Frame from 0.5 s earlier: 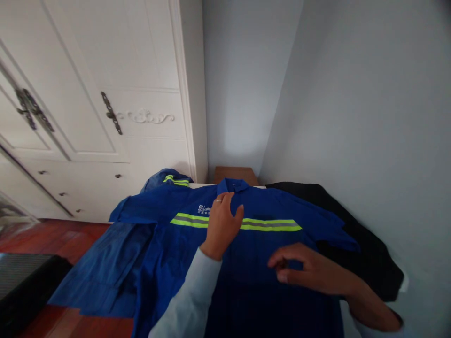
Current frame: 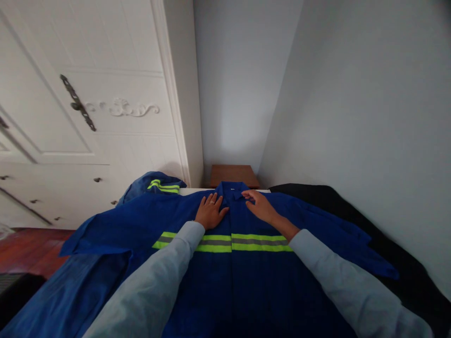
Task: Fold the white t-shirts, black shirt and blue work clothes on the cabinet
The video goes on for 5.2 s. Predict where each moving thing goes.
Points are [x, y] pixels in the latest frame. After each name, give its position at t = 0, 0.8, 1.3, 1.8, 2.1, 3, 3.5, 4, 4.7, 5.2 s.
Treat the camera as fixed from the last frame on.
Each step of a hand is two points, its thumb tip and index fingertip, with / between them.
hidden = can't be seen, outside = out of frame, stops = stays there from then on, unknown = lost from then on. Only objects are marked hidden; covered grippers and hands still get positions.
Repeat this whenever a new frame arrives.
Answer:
royal blue work shirt with reflective stripe: [233, 274] [235, 275] [233, 275] [234, 278] [234, 286] [233, 287] stops
right hand: [248, 201]/[239, 193] [251, 211]/[240, 207] [248, 192]/[248, 193] [245, 192]/[248, 185] [245, 195]/[249, 188] [240, 201]/[242, 192] [242, 194]/[243, 189] [245, 191]/[245, 193] [248, 194]/[247, 187] [250, 195]/[246, 189]

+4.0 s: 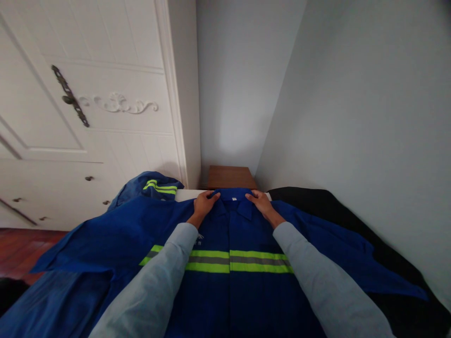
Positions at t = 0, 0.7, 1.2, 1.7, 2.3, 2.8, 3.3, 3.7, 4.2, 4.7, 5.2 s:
left hand: [218, 194]/[217, 195] [218, 193]/[213, 195] [214, 189]/[216, 187] [233, 202]/[227, 193] stops

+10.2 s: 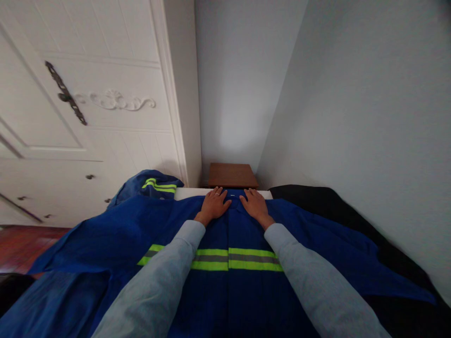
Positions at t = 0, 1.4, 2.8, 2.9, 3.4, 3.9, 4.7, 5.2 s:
left hand: [230, 201]/[226, 191] [230, 201]/[226, 191] [227, 192]/[226, 188] [231, 200]/[225, 191] [213, 182]/[216, 182] [261, 228]/[255, 210] [258, 224]/[252, 207] [258, 224]/[252, 207]
right hand: [241, 196]/[245, 190] [241, 196]/[245, 190] [243, 193]/[242, 189] [240, 194]/[236, 191] [269, 226]/[263, 223] [373, 247]/[371, 240] [374, 255]/[376, 256] [362, 225]/[364, 229]

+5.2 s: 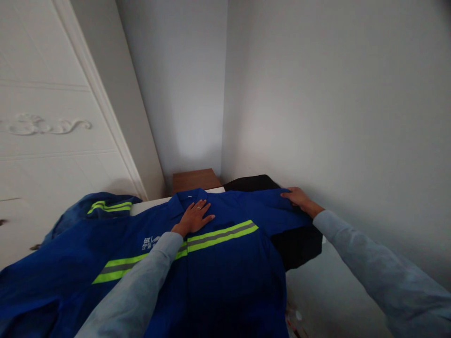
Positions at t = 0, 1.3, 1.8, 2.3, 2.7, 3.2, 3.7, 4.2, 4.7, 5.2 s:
royal blue work shirt with reflective stripe: [190, 278] [195, 285] [198, 286] [187, 287] [194, 284] [196, 284] [196, 283] [192, 292] stops
left hand: [214, 216]/[210, 204] [254, 232]/[249, 217] unknown
right hand: [281, 195]/[282, 197] [275, 189]/[273, 186] [221, 243]/[216, 229] [261, 253]/[250, 232] [264, 239]/[255, 237] [272, 231]/[261, 231] [220, 216]/[220, 202] [227, 215]/[229, 204] stops

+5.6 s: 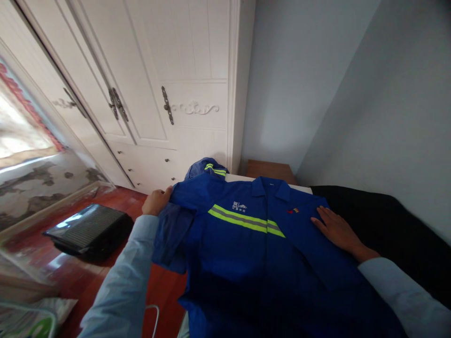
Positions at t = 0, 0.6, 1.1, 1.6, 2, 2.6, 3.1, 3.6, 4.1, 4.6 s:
royal blue work shirt with reflective stripe: [265, 263] [264, 264] [265, 265] [264, 263] [262, 255] [263, 255] [263, 253] [260, 252] [263, 254] [263, 256]
left hand: [173, 187]/[169, 198] [213, 178]/[214, 177] [230, 238]/[241, 228] [212, 222]/[218, 217] [197, 219]/[203, 213] [196, 226]/[205, 216] [200, 215]/[202, 210] [205, 214]/[203, 212] [228, 215]/[225, 203] [233, 230]/[226, 213]
right hand: [313, 220]/[316, 210] [313, 219]/[316, 210] [313, 219]/[316, 211] [233, 187]/[235, 184] [224, 185]/[227, 182] [224, 186]/[226, 184] [222, 182]/[224, 184] [220, 180]/[222, 181] [221, 194]/[215, 186] [223, 201]/[219, 191]

